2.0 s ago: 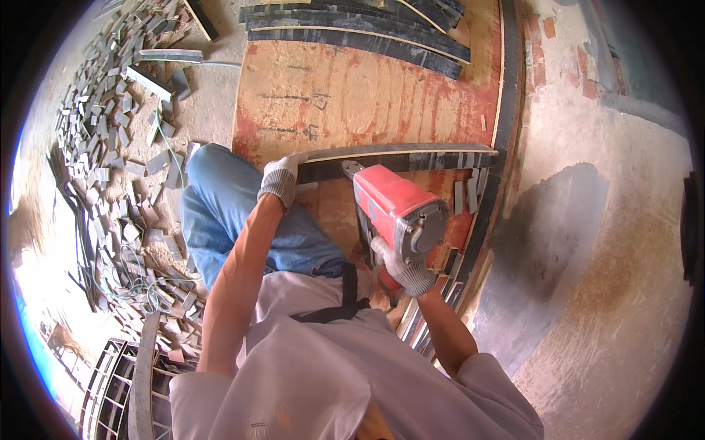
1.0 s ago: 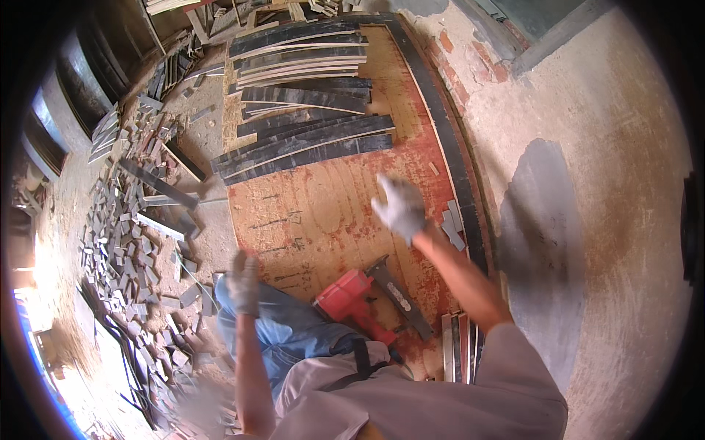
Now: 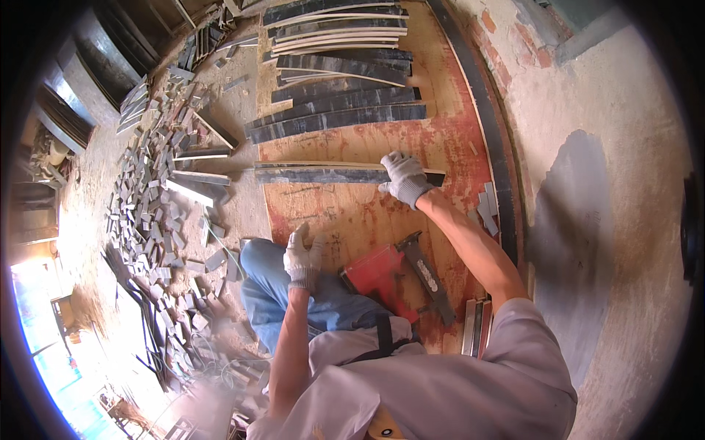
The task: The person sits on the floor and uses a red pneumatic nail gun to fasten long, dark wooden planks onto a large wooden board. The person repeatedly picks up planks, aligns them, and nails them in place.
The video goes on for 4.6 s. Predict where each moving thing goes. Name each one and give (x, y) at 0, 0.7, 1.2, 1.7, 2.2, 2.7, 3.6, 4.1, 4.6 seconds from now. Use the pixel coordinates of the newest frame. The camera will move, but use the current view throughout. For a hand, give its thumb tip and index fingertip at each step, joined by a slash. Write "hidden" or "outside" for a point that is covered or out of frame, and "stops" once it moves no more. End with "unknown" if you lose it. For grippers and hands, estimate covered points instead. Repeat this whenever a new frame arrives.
long dark wooden plank: (347, 176) (364, 202) (368, 225) (367, 225) (374, 222) (371, 230) (366, 224) (371, 219) (359, 221)
long dark wooden plank: (347, 166) (362, 194) (343, 195) (360, 198) (364, 200) (362, 201) (355, 191) stops
left hand: (318, 236)/(303, 225) (266, 196)/(255, 194) (261, 217)/(252, 201) (261, 216)/(257, 208) (261, 213)/(259, 208) (266, 213)/(263, 204) (260, 209)/(261, 214) (260, 206)/(263, 204) (259, 206)/(260, 204)
right hand: (382, 187)/(389, 165) (437, 203)/(453, 186) (464, 217)/(464, 216) (467, 201)/(462, 201) (463, 201)/(460, 201) (463, 207)/(462, 207) (456, 203)/(454, 199) stops

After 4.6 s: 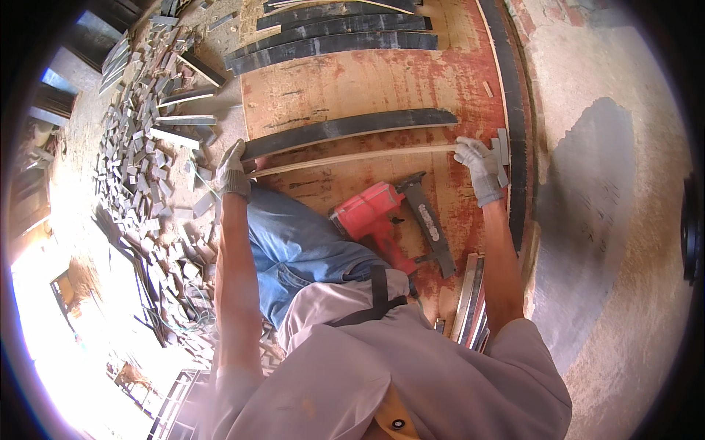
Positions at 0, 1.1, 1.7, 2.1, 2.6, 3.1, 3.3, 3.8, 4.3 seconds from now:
long dark wooden plank: (350, 125) (349, 128) (356, 126) (364, 164) (360, 174) (362, 178) (361, 172) (354, 155) (361, 160)
left hand: (242, 143)/(244, 140) (235, 148)/(239, 142) (229, 150)/(231, 144) (242, 168)/(241, 164) (249, 174)/(244, 168) (251, 177)/(249, 173) (250, 176)/(242, 166) (257, 164)/(245, 155) (247, 160)/(237, 153)
right hand: (462, 148)/(462, 139) (459, 161)/(455, 141) (454, 122)/(460, 116) (463, 156)/(468, 154) (463, 168)/(467, 163) (461, 167)/(464, 164) (462, 162)/(465, 158) (457, 155)/(464, 145) (456, 155)/(465, 141)

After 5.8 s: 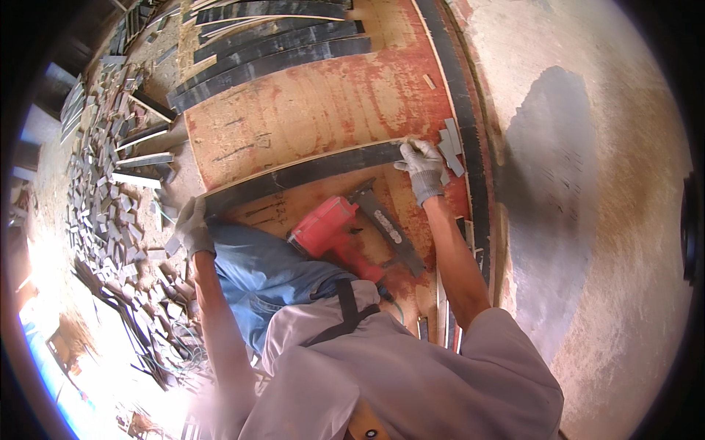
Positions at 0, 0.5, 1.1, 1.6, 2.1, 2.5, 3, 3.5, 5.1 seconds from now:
red pneumatic nail gun: (342, 230) (342, 230) (342, 230) (342, 230) (342, 230) (342, 230) (342, 230) (342, 230) (456, 172)
long dark wooden plank: (303, 173) (300, 176) (302, 175) (310, 176) (313, 175) (314, 174) (313, 174) (319, 169) (322, 169)
left hand: (199, 199)/(194, 198) (202, 204)/(197, 202) (199, 207)/(194, 205) (310, 191)/(301, 162) (321, 188)/(316, 158) (321, 187)/(316, 157) (324, 183)/(315, 156) (322, 163)/(314, 159) (324, 162)/(315, 161)
right hand: (405, 143)/(405, 139) (403, 142)/(404, 141) (401, 142)/(404, 144) (399, 146)/(402, 145) (399, 149)/(402, 146) (400, 150)/(403, 146) (400, 148)/(401, 148) (372, 223)/(389, 193) (450, 191)/(443, 200)

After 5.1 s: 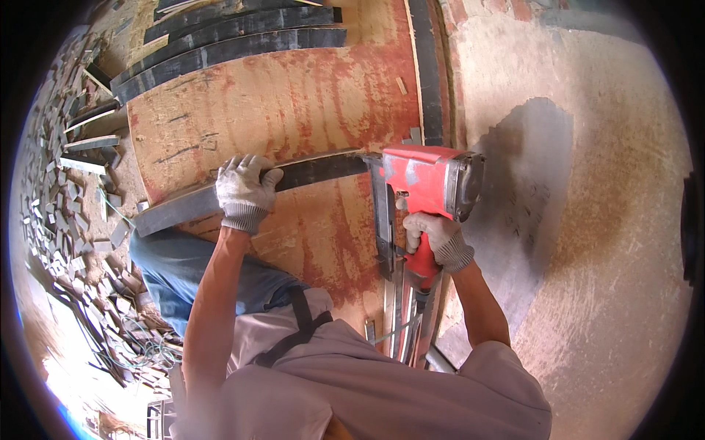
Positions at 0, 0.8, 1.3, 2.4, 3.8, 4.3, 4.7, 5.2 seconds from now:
red pneumatic nail gun: (421, 198) (374, 202) (355, 203) (381, 219) (338, 224) (329, 226) (322, 229) (311, 233)
long dark wooden plank: (289, 161) hidden hidden (292, 172) (282, 177) (275, 181) (264, 182) (270, 178)
long dark wooden plank: (275, 178) (242, 191) (227, 199) (295, 189) (287, 188) (282, 191) stops
left hand: (278, 171)/(268, 169) (278, 170)/(269, 166) (272, 165)/(264, 165) (198, 193)/(202, 196) (226, 203)/(219, 193) (243, 223)/(223, 200) (247, 223)/(227, 203) (231, 198)/(230, 201)
right hand: (412, 216)/(403, 223) (370, 238)/(364, 234) (349, 236)/(343, 233) (370, 245)/(368, 254) (328, 250)/(331, 259) (320, 259)/(322, 259) (317, 269)/(312, 255) (312, 272)/(301, 255)

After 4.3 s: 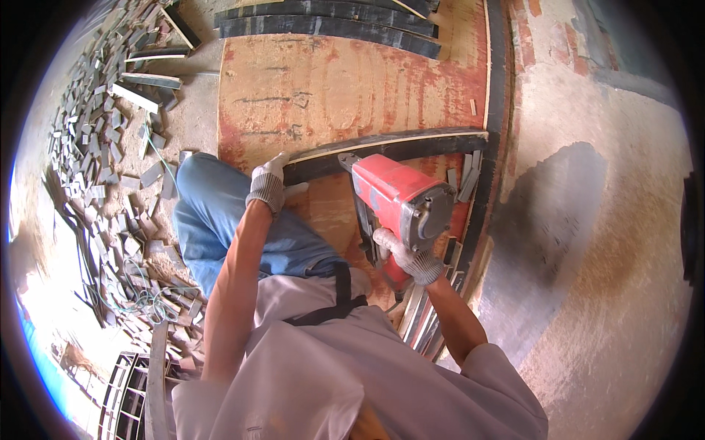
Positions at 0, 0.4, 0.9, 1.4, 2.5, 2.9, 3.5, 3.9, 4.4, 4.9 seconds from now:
red pneumatic nail gun: (393, 206) (384, 208) (370, 211) (363, 219) (344, 211) stops
long dark wooden plank: (380, 139) (379, 134) (384, 134) (299, 50) (208, 41) (178, 43) stops
long dark wooden plank: (380, 151) (382, 146) (386, 148) (302, 62) (208, 49) (177, 49) stops
long dark wooden plank: (331, 26) (331, 26) (331, 26) (331, 26) (320, 33) (304, 63) (338, 138) (347, 134) (344, 144) (351, 155)
long dark wooden plank: (327, 10) (327, 10) (327, 10) (327, 10) (322, 24) (313, 54) (337, 127) (348, 123) (342, 123) (340, 124)
left hand: (304, 186)/(289, 160) (309, 187)/(292, 164) (298, 160)/(294, 165) (198, 164)/(195, 152) (279, 162)/(262, 126) (280, 155)/(259, 121) (241, 129)/(229, 119) (241, 122)/(221, 122) (237, 121)/(219, 125) (223, 120)/(225, 121)
right hand: (376, 235)/(377, 236) (368, 246)/(366, 232) (359, 250)/(353, 231) (349, 245)/(378, 210) (362, 56)/(372, 27) (366, 91)/(372, 69) (401, 146)/(419, 123) (432, 132)/(452, 129) (440, 143)/(439, 141) (456, 156)/(458, 151)

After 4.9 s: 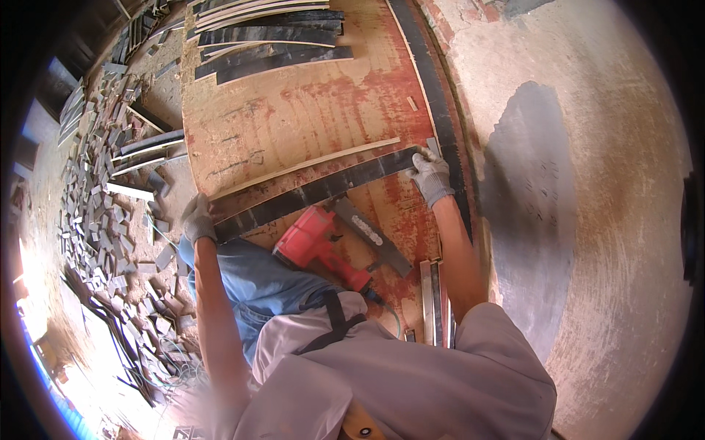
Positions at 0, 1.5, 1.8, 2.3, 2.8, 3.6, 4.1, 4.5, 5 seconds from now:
long dark wooden plank: (317, 190) (292, 189) (296, 190) (295, 191) (299, 192) (298, 192) (304, 184) stops
long dark wooden plank: (304, 166) (289, 178) (293, 179) (292, 179) (297, 181) (296, 180) (303, 171) (308, 171) (310, 170)
left hand: (203, 194)/(206, 195) (203, 214)/(195, 209) (202, 217)/(197, 214) (196, 219)/(191, 212) (193, 221)/(188, 216) (194, 223)/(189, 221) (295, 184)/(287, 175) (306, 179)/(303, 176) (303, 176)/(302, 177)
right hand: (414, 155)/(414, 149) (394, 157)/(395, 152) (395, 159)/(396, 154) (389, 163)/(392, 156) (388, 163)/(391, 159) (386, 157)/(388, 152) (387, 157)/(389, 154) (386, 157)/(388, 154) (331, 265)/(349, 227)

